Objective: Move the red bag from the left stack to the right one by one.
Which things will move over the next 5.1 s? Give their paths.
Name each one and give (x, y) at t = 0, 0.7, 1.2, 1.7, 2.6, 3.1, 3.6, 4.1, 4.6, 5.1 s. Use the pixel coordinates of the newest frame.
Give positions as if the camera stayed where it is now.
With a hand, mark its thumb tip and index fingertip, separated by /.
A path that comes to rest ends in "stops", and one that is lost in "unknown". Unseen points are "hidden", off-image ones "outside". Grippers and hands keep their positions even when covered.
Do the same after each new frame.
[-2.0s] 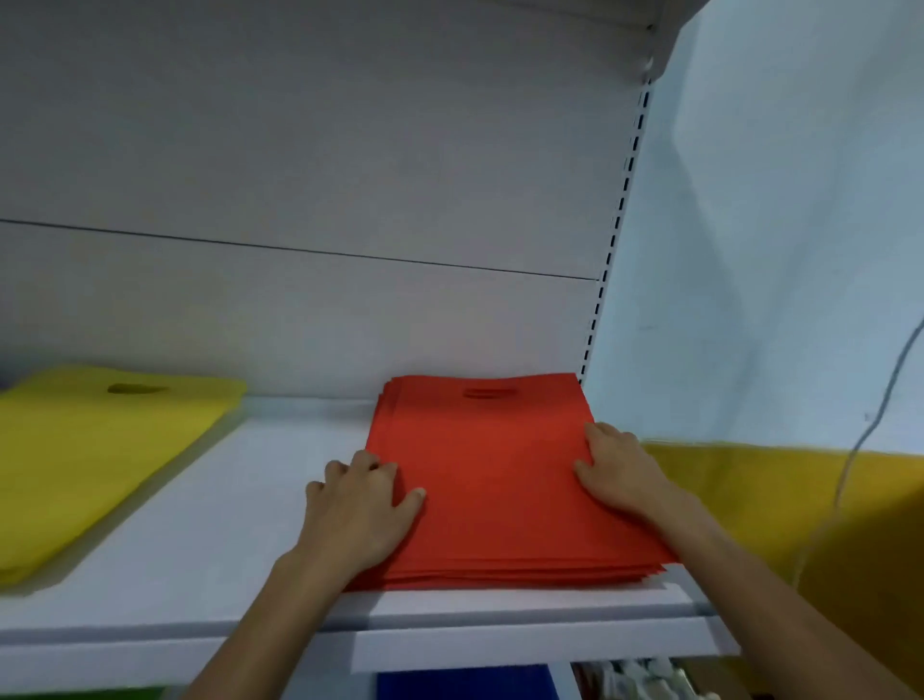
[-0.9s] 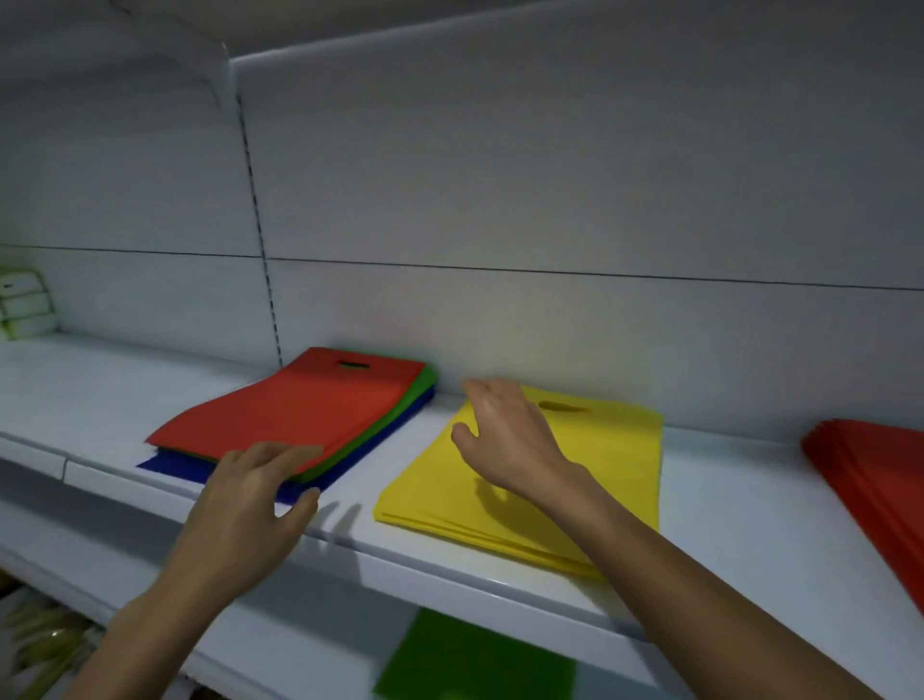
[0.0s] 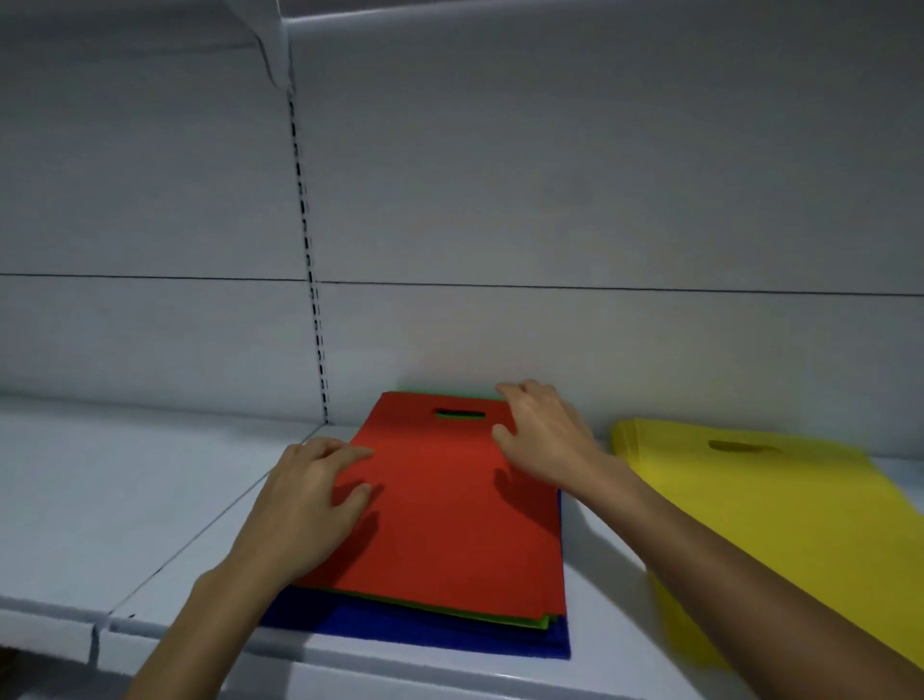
red bag: (440, 498) (438, 492) (449, 474) outside outside outside outside outside stops
left hand: (366, 477)/(370, 439) (330, 480)/(321, 458) (320, 463)/(334, 450) (882, 562)/(856, 493) outside outside outside outside (665, 638)/(644, 562) (392, 509)/(395, 474)
right hand: (497, 418)/(502, 389) (518, 479)/(539, 483) (530, 477)/(536, 460) outside unknown

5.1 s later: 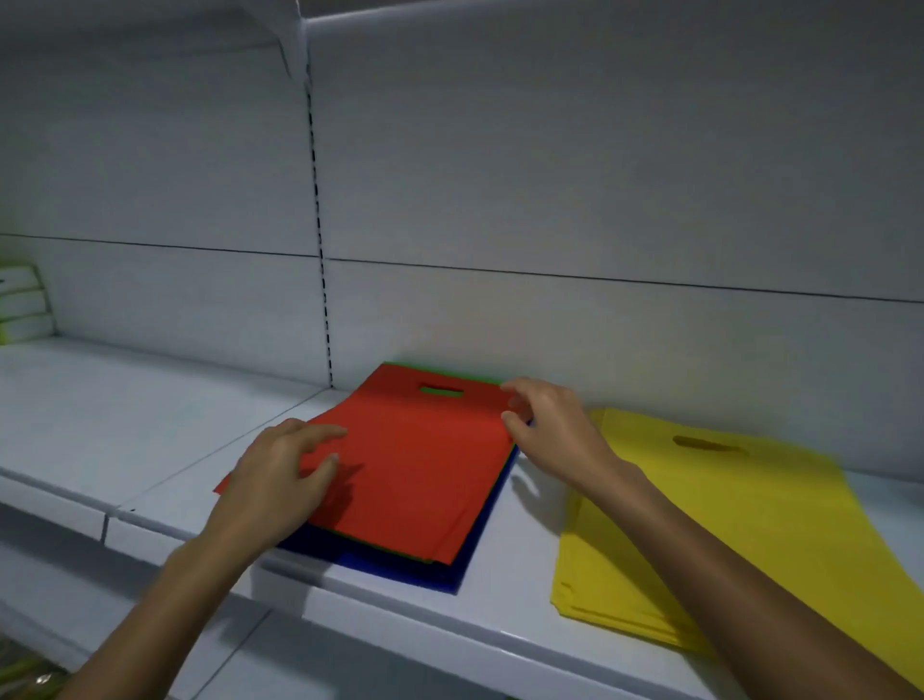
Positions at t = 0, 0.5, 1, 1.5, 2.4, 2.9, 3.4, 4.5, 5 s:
red bag: (397, 455) (392, 452) (370, 433) (371, 426) outside outside outside hidden hidden
red bag: hidden hidden hidden hidden hidden hidden hidden (429, 471) (391, 458)
left hand: (333, 450)/(343, 423) (318, 430)/(323, 412) (298, 418)/(288, 398) (294, 401)/(312, 379) outside outside outside (407, 534)/(410, 485) (289, 439)/(289, 420)
right hand: (504, 408)/(499, 381) (488, 436)/(514, 440) (473, 429)/(479, 420) (478, 407)/(492, 382) unknown

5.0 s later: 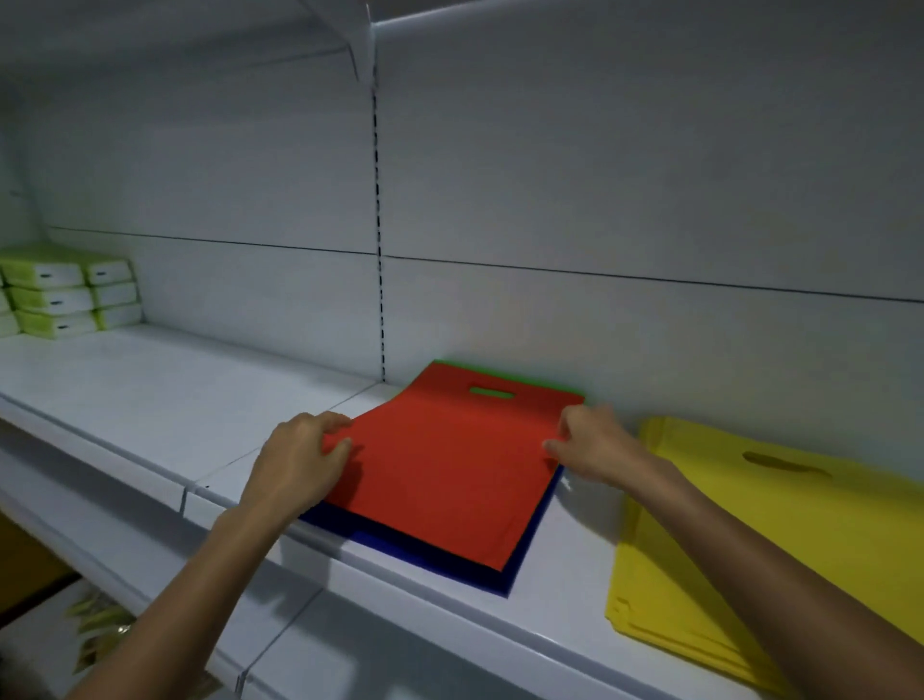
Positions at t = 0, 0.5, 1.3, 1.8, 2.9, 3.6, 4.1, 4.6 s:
red bag: (445, 456) (444, 449) (814, 497) hidden outside outside stops
left hand: (349, 430)/(349, 412) (350, 422)/(352, 398) (644, 418)/(646, 387) outside outside (713, 615)/(708, 549) (412, 478)/(426, 441) (356, 423)/(348, 407)
right hand: (545, 438)/(562, 443) (544, 433)/(548, 416) outside unknown

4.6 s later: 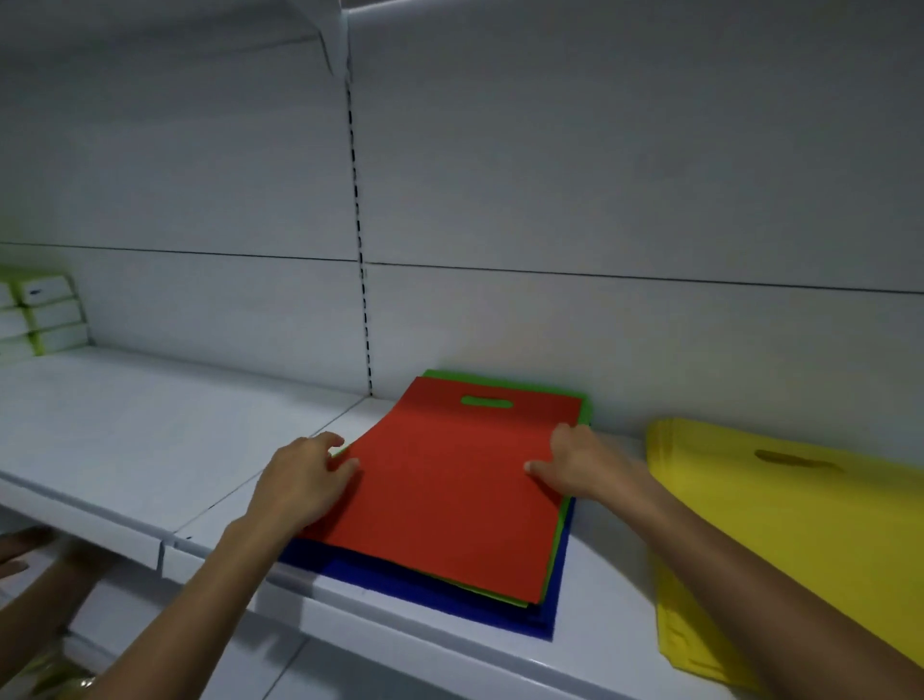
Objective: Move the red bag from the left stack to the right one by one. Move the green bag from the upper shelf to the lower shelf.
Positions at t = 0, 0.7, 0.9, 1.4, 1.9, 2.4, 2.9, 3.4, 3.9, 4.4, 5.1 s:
red bag: (448, 476) (500, 477) (630, 490) hidden hidden outside outside stops
left hand: (357, 452)/(344, 433) (395, 429)/(414, 418) (515, 440)/(521, 408) outside outside outside outside outside (551, 575)/(543, 531) (357, 427)/(357, 405) (347, 442)/(346, 426)
right hand: (525, 456)/(558, 439) (605, 431)/(611, 413) (765, 457)/(777, 416) unknown

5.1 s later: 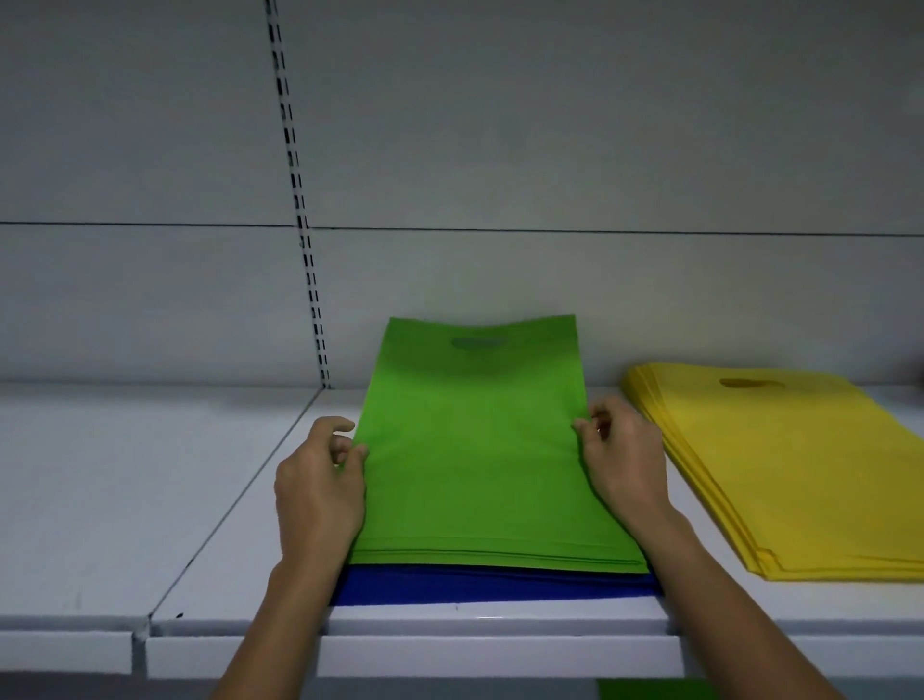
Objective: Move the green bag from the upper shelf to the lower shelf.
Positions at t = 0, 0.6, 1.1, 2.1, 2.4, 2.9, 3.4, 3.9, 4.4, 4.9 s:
green bag: (476, 440) (627, 492) outside (696, 675) (692, 675) outside stops
green bag: hidden (492, 400) (492, 400) (492, 400) (492, 400) (492, 400) (492, 400) (492, 400) (482, 445) (498, 439)
left hand: (355, 443)/(349, 425) (465, 480)/(475, 436) outside outside/(613, 671) outside/(610, 692) outside outside/(760, 685) (425, 437)/(449, 407) (385, 446)/(371, 411) (374, 418)/(389, 401)
right hand: (580, 421)/(588, 420) (792, 474)/(786, 427) outside (773, 670)/(760, 620) (771, 663)/(755, 625) outside outside (626, 371)/(619, 345) (548, 429)/(579, 414) (593, 396)/(595, 382)

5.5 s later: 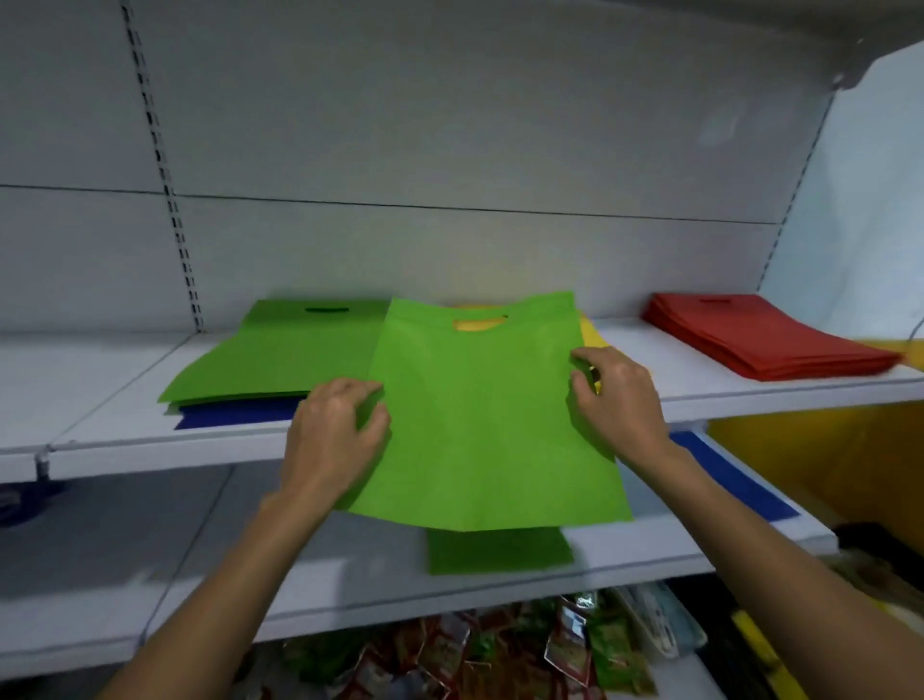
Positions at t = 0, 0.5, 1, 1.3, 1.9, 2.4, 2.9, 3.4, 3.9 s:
green bag: (484, 419) (636, 585) (519, 555) (493, 526) (475, 509) stops
green bag: (289, 351) (289, 351) (289, 351) (289, 351) (289, 351) (289, 351) (289, 351) (308, 361) (301, 359)
left hand: (379, 402)/(375, 381) (543, 588)/(531, 541) (457, 567)/(449, 537) (451, 544)/(437, 515) (464, 540)/(457, 513) (520, 470)/(524, 434) (295, 345)/(302, 314) (230, 353)/(217, 335) (218, 353)/(218, 338)
right hand: (574, 370)/(574, 349) (742, 547)/(730, 518) (591, 525)/(581, 507) (546, 511)/(544, 484) (557, 503)/(556, 477) (667, 408)/(659, 373) (438, 290)/(438, 258) (378, 335)/(397, 331) (376, 325)/(389, 322)

